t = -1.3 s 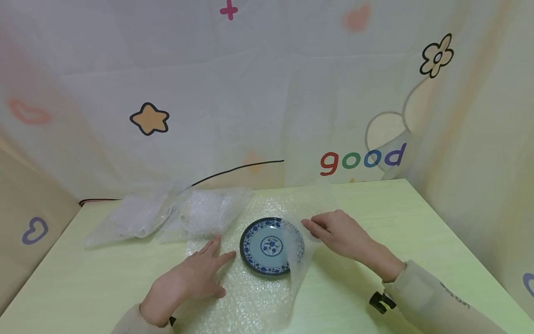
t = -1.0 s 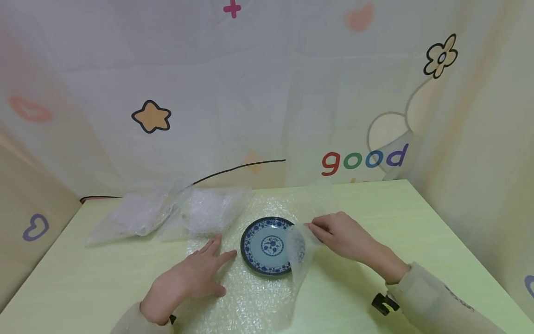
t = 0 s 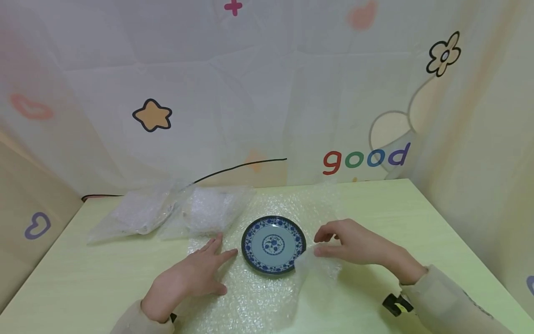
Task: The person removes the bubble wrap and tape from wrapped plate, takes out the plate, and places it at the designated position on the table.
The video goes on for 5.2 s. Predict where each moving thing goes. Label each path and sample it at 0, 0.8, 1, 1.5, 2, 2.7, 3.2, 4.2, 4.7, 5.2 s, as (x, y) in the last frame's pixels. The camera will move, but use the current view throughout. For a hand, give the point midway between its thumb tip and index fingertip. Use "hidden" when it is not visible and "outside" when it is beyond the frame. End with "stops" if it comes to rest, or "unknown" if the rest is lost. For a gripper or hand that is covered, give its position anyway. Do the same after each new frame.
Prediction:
right hand: (314, 242) (322, 253) (325, 255) (321, 259) (317, 256) (313, 256) (314, 257) (299, 232) stops

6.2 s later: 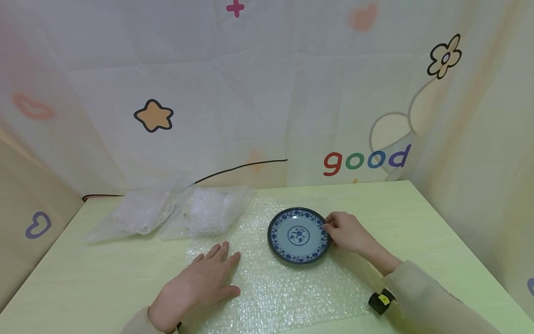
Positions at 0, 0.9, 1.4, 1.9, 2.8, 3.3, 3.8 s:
blue and white patterned plate: (299, 236) (328, 222) (344, 216) (355, 213) (370, 208) (378, 207) (380, 208)
right hand: (322, 223) (352, 217) (366, 214) (377, 214) (393, 211) (403, 211) (405, 212)

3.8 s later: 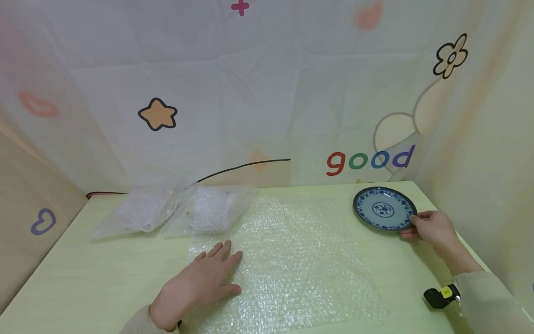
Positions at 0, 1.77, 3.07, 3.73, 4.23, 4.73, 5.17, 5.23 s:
right hand: (409, 213) (407, 214) (360, 211) (333, 228) (321, 241) (316, 249) stops

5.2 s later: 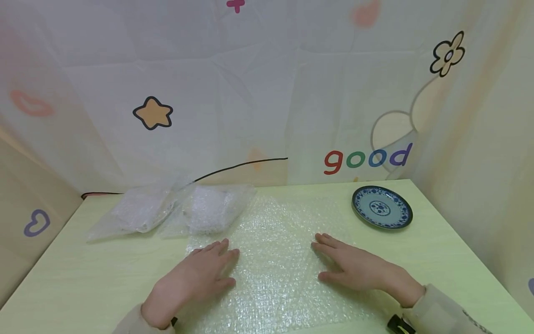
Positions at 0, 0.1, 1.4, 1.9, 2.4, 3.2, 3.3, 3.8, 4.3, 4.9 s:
bubble-wrapped white plate: (209, 209) (209, 209) (209, 209) (209, 209) (209, 209) (207, 210) (207, 211) (205, 216) (204, 217) (201, 221)
left hand: (241, 260) (240, 258) (207, 207) (195, 211) (198, 218) (197, 224) (197, 225) (193, 226) (185, 224) (187, 232)

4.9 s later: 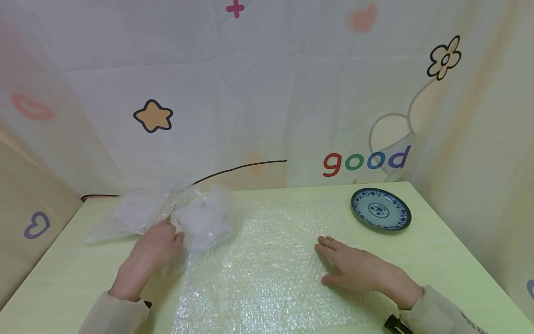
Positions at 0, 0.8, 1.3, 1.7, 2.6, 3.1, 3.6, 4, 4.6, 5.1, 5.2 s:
bubble-wrapped white plate: (201, 224) (199, 232) (199, 232) (199, 232) (198, 233) (195, 232) (190, 230) (182, 227) (167, 223) (154, 220) (151, 219)
left hand: (187, 234) (182, 234) (181, 224) (182, 226) (183, 221) (183, 220) (176, 216) (167, 210) (150, 207) (135, 204) (134, 204)

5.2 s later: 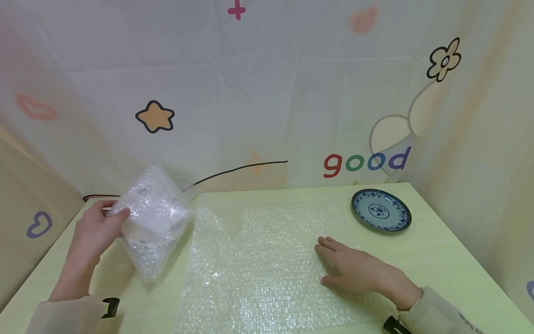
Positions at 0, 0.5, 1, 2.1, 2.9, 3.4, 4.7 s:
bubble-wrapped white plate: (153, 218) (155, 218) (175, 223) (210, 232) (235, 243) (248, 250) (264, 251)
left hand: (136, 203) (140, 203) (160, 207) (195, 214) (218, 224) (231, 228) (243, 234)

